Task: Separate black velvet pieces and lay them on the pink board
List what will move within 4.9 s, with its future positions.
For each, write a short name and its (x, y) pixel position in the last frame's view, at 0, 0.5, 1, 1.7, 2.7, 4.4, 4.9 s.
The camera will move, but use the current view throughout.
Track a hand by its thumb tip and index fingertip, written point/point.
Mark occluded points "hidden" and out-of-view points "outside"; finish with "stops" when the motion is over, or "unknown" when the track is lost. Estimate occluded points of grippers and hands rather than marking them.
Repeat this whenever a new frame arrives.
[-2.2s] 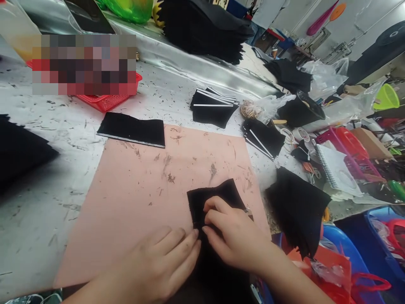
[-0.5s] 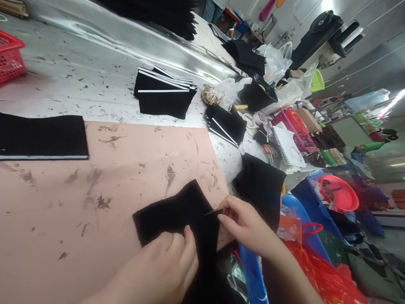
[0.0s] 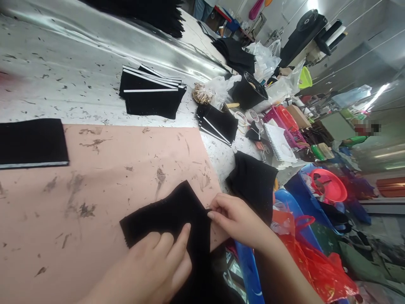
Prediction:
small black velvet piece with taped edge: (163, 211) (163, 210) (159, 205) (162, 201) (155, 205) (190, 146) (182, 147)
large flared black velvet piece: (195, 262) (194, 279) (189, 281) (193, 268) (193, 287) (199, 206) (191, 205)
left hand: (170, 279)/(182, 256) (189, 250)/(197, 229) (191, 225)/(196, 219) (192, 225)/(195, 220) (190, 234)/(198, 226) (93, 133)/(86, 121) (126, 108)/(120, 101)
right hand: (213, 213)/(217, 219) (213, 215)/(217, 215) (213, 236)/(209, 245) (211, 212)/(216, 217) (210, 242)/(195, 223) (199, 186)/(191, 172) unknown

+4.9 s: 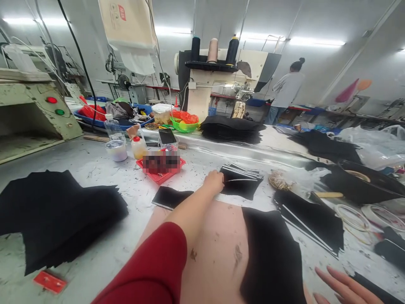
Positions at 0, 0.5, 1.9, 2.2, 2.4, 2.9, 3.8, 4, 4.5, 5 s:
small black velvet piece with taped edge: (265, 222) (265, 222) (265, 222) (265, 222) (269, 226) (269, 222) (256, 232) (251, 231) stops
large flared black velvet piece: (272, 266) (272, 266) (272, 266) (272, 266) (279, 294) (276, 284) (248, 289) (246, 289) (247, 289) (252, 289)
small black velvet piece with taped edge: (239, 186) outside outside outside outside outside outside outside outside outside
left hand: (228, 183)/(225, 178) outside/(232, 303) outside outside outside outside outside outside outside outside

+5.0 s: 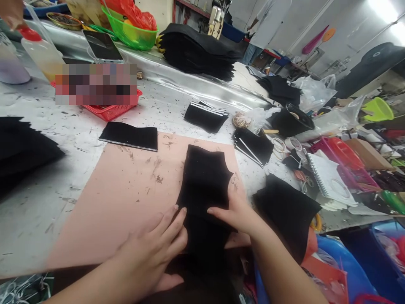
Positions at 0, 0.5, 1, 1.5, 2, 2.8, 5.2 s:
small black velvet piece with taped edge: (207, 159) (210, 160) (214, 160) (213, 159) (217, 160) (215, 160) hidden
small black velvet piece with taped edge: (206, 235) (209, 238) (200, 229) (196, 226) (197, 229) (193, 227) hidden
left hand: (185, 278)/(185, 231) (200, 286)/(206, 230) (204, 290)/(213, 236) (214, 293)/(221, 242) (215, 298)/(221, 244) (215, 297)/(219, 244) (129, 151)/(134, 130)
right hand: (209, 207)/(208, 184) (214, 213)/(210, 192) (226, 216)/(223, 199) (223, 212)/(223, 203) (224, 214)/(220, 191) (225, 213)/(223, 199) (213, 188)/(206, 183)

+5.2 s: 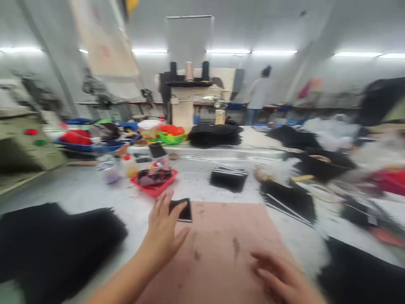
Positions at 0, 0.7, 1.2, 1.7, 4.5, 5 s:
long black velvet piece with taped edge: hidden (293, 198) (249, 262) (249, 263) (158, 244) (158, 244)
small black velvet piece with taped edge: hidden hidden hidden hidden (270, 225) (272, 282)
left hand: (183, 223)/(185, 205) (228, 270)/(230, 253) (241, 279)/(229, 283) (234, 289)/(230, 294) unknown
right hand: (262, 263)/(253, 255) (276, 205)/(269, 204) (250, 291)/(237, 285) (248, 299)/outside (271, 233)/(270, 242) outside

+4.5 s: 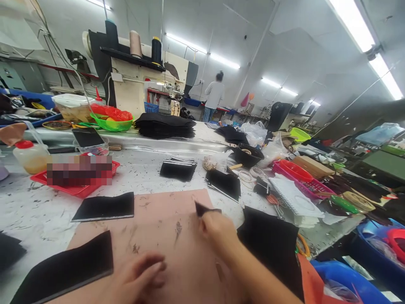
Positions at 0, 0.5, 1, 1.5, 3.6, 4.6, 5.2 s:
small black velvet piece with taped edge: (206, 210) (199, 256) (203, 255) (202, 254) hidden (189, 257) (191, 256)
large flared black velvet piece: hidden hidden hidden hidden (268, 247) outside outside
right hand: (206, 217)/(205, 225) (191, 284)/(185, 294) (192, 287)/(183, 300) (192, 286)/(182, 299) (274, 222)/(266, 214) (185, 297)/(187, 302) (183, 295)/(187, 300)

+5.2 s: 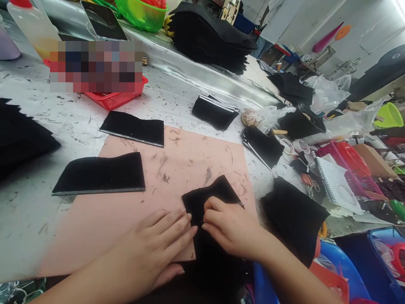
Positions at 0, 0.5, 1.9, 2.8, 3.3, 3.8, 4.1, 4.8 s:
small black velvet piece with taped edge: (209, 195) (204, 197) (205, 194) (207, 191) (212, 142) stops
large flared black velvet piece: (216, 262) (219, 248) (235, 236) (224, 234) (220, 182) stops
small black velvet piece with taped edge: hidden hidden hidden hidden (208, 107) (205, 102) (211, 250) (218, 269)
left hand: (185, 265)/(196, 232) (199, 259)/(201, 244) (223, 231)/(229, 214) (206, 231)/(205, 226) (186, 210)/(193, 197) (179, 205)/(185, 200) (201, 215)/(197, 221) (213, 233)/(209, 238)
right hand: (204, 224)/(205, 227) (225, 214)/(228, 218) (246, 205)/(243, 193) (235, 194)/(233, 180) (216, 109)/(215, 104) (202, 100)/(196, 102) (211, 217)/(202, 220) (220, 225)/(218, 231)

